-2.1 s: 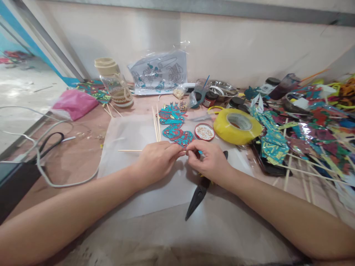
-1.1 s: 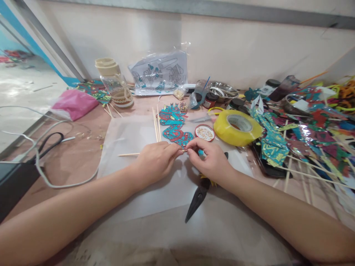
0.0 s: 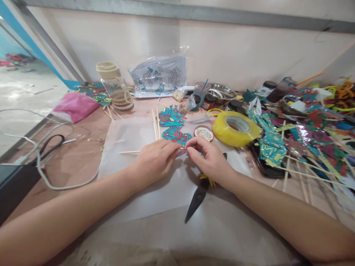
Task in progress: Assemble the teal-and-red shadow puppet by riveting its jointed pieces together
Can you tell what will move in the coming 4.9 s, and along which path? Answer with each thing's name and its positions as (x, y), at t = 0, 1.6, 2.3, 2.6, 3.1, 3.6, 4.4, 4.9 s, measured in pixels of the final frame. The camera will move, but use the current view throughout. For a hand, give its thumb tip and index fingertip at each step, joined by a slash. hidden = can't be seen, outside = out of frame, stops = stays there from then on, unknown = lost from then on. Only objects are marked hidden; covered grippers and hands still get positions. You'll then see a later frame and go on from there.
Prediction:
thin wooden stick: (133, 152) (101, 136) (130, 152) (131, 153) (126, 150) (129, 152) stops
left hand: (178, 152)/(181, 150) (165, 139)/(164, 141) (172, 148)/(173, 147) (172, 149)/(173, 148) (175, 153)/(173, 153) stops
right hand: (188, 149)/(185, 151) (196, 175)/(188, 163) (192, 134)/(192, 140) (192, 139)/(189, 141) (183, 152)/(179, 153) (185, 152)/(183, 152) stops

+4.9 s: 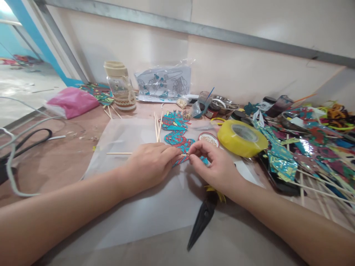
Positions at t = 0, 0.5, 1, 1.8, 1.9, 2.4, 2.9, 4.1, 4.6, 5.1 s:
thin wooden stick: (124, 154) (124, 155) (118, 147) (123, 154) (124, 154) (126, 157) (122, 156) (124, 154) (126, 157) (124, 154)
left hand: (179, 157)/(177, 158) (181, 160)/(179, 160) (178, 167)/(180, 164) (178, 157)/(179, 155) (178, 157)/(179, 156) (183, 163)/(180, 161) (176, 163)/(177, 165) (180, 158)/(178, 158) (182, 161)/(182, 160) (177, 161)/(181, 163)
right hand: (191, 158)/(189, 157) (191, 162)/(189, 163) (191, 168)/(189, 167) (191, 160)/(189, 160) (190, 161)/(187, 160) (194, 161)/(192, 164) (193, 164)/(191, 165) (190, 161)/(189, 162) (193, 162)/(189, 164) (191, 164)/(189, 165)

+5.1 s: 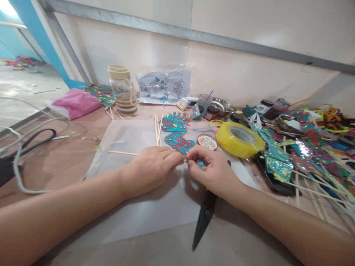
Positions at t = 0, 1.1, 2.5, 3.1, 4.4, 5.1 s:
thin wooden stick: (126, 153) (127, 151) (127, 154) (127, 156) (129, 151) (132, 149)

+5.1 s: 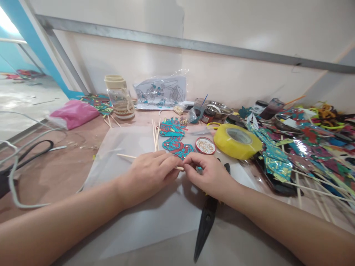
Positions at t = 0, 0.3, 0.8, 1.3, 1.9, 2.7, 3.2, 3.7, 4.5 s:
thin wooden stick: (130, 157) (131, 156) (132, 156) (135, 154) (137, 153) (122, 160) (131, 153) (118, 157) (125, 163)
right hand: (186, 168)/(183, 172) (187, 169)/(184, 173) (185, 168)/(182, 171) (190, 169)/(190, 173) (190, 171)/(190, 176) (187, 170)/(188, 173) (189, 167)/(190, 171) (186, 172)/(187, 174) (187, 166)/(185, 167)

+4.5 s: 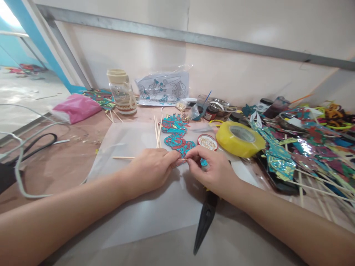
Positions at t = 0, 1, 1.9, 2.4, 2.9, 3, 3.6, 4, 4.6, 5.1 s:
teal-and-red shadow puppet: (177, 140) (177, 140) (187, 140) (183, 141) (179, 141) stops
thin wooden stick: (127, 157) (124, 155) (130, 158) (130, 158) (126, 161) (126, 161) (119, 149) (125, 157) (127, 157) (119, 153)
right hand: (189, 162)/(187, 163) (185, 164)/(186, 164) (188, 163)/(183, 160) (188, 161)/(187, 161) (192, 161)/(189, 162) (192, 162)/(189, 164) (187, 163)/(187, 163) (189, 158)/(185, 161) (191, 165)/(190, 172) (189, 166)/(193, 174)

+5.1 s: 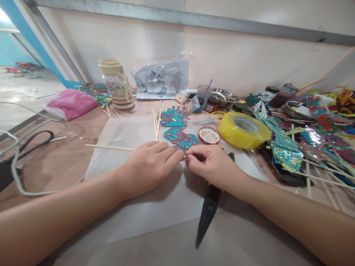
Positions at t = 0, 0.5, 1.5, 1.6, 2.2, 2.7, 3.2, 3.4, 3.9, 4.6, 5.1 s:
thin wooden stick: (114, 148) (121, 149) (124, 149) (124, 149) (120, 145) (123, 151) (115, 146) (120, 147) (123, 151) (119, 147) (123, 149)
left hand: (178, 159)/(180, 158) (179, 154)/(177, 155) (180, 157)/(178, 158) (178, 157)/(178, 158) (179, 156)/(180, 153) (180, 157)/(180, 156) (178, 157)/(179, 156) (178, 152)/(180, 150) (180, 155)/(178, 155) (176, 156)/(179, 157) (178, 151)/(176, 151)
right hand: (190, 160)/(195, 168) (191, 153)/(188, 162) (191, 158)/(187, 163) (191, 159)/(187, 164) (189, 153)/(187, 160) (191, 158)/(186, 162) (186, 158)/(187, 160) (189, 150)/(188, 155) (190, 155)/(186, 157) (188, 157)/(187, 161) (190, 149)/(189, 155)

